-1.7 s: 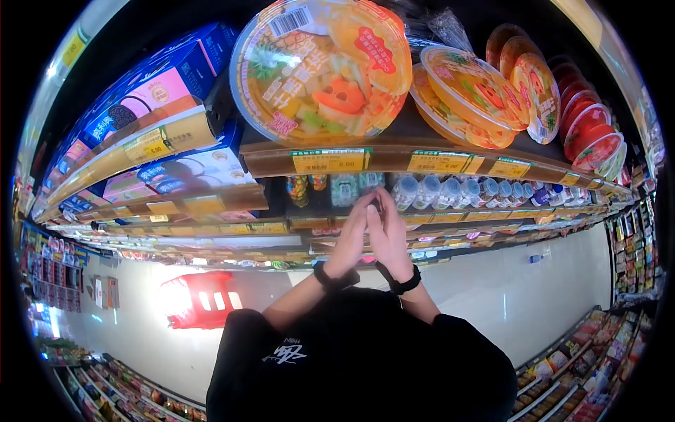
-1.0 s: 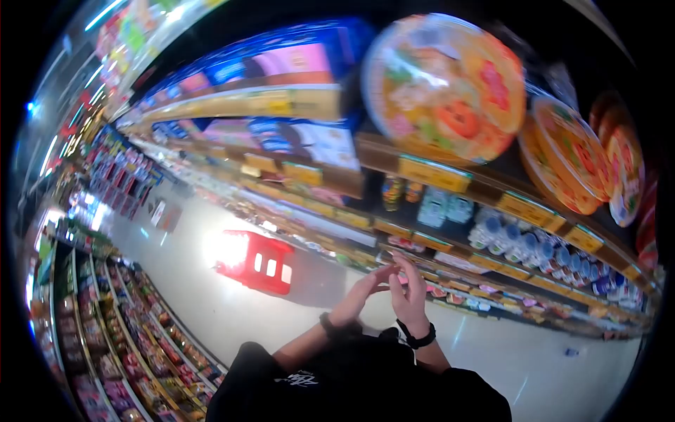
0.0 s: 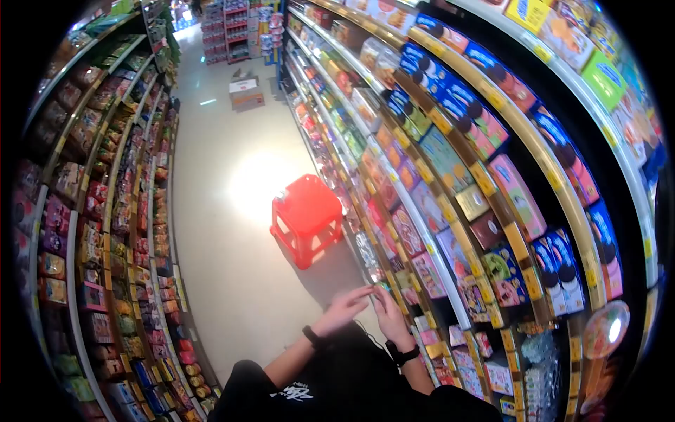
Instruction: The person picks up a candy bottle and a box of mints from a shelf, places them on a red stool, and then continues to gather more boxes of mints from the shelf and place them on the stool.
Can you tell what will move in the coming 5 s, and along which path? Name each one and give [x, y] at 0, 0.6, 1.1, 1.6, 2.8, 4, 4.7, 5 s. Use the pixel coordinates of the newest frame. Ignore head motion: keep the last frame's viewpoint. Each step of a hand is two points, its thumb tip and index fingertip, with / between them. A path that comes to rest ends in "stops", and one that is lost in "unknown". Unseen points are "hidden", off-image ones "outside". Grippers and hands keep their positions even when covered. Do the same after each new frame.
small clear green box of mints: [282, 195] [282, 195] [282, 195] [282, 195] [351, 274] [448, 396] [518, 385] [536, 380]
left hand: [366, 301]/[373, 287] [313, 216]/[312, 214] [265, 213]/[268, 215] [273, 191]/[274, 187] [339, 266]/[355, 260] [433, 380]/[442, 380] [493, 377]/[500, 375] [512, 374]/[520, 371]
right hand: [377, 301]/[379, 286] [338, 203]/[335, 202] [324, 200]/[324, 204] [289, 196]/[297, 202] [355, 288]/[366, 285] [435, 403]/[445, 409] [506, 392]/[517, 392] [520, 387]/[529, 385]

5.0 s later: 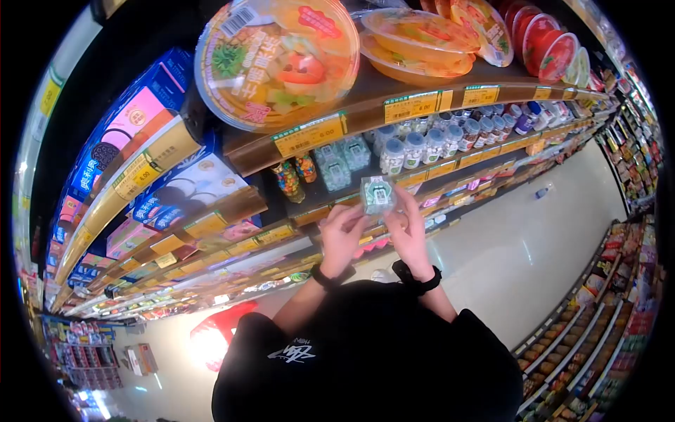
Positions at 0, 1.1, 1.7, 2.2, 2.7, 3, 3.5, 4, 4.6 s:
small clear green box of mints: [378, 195] [362, 167] stops
left hand: [367, 215]/[364, 202] [373, 196]/[374, 184] [371, 184]/[375, 169] [369, 180]/[373, 168] [369, 182]/[375, 171] [367, 177]/[368, 169] [367, 196]/[374, 193] [360, 259]/[362, 223] [384, 288]/[398, 264]
right hand: [390, 211]/[397, 184] [392, 202]/[395, 173] [385, 202]/[388, 169] [379, 200]/[387, 165] [375, 204]/[383, 166] [371, 199]/[379, 164] [377, 220]/[387, 184] [362, 260]/[369, 220] [386, 304]/[391, 272]

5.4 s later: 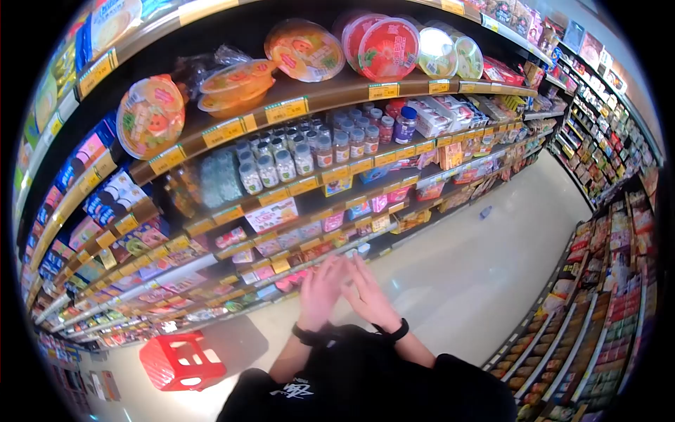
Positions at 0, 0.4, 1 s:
left hand: [308, 267]/[335, 252] [350, 258]/[360, 246] [335, 209]/[341, 200]
right hand: [342, 288]/[347, 261] [362, 270]/[365, 245] [359, 194]/[357, 179]

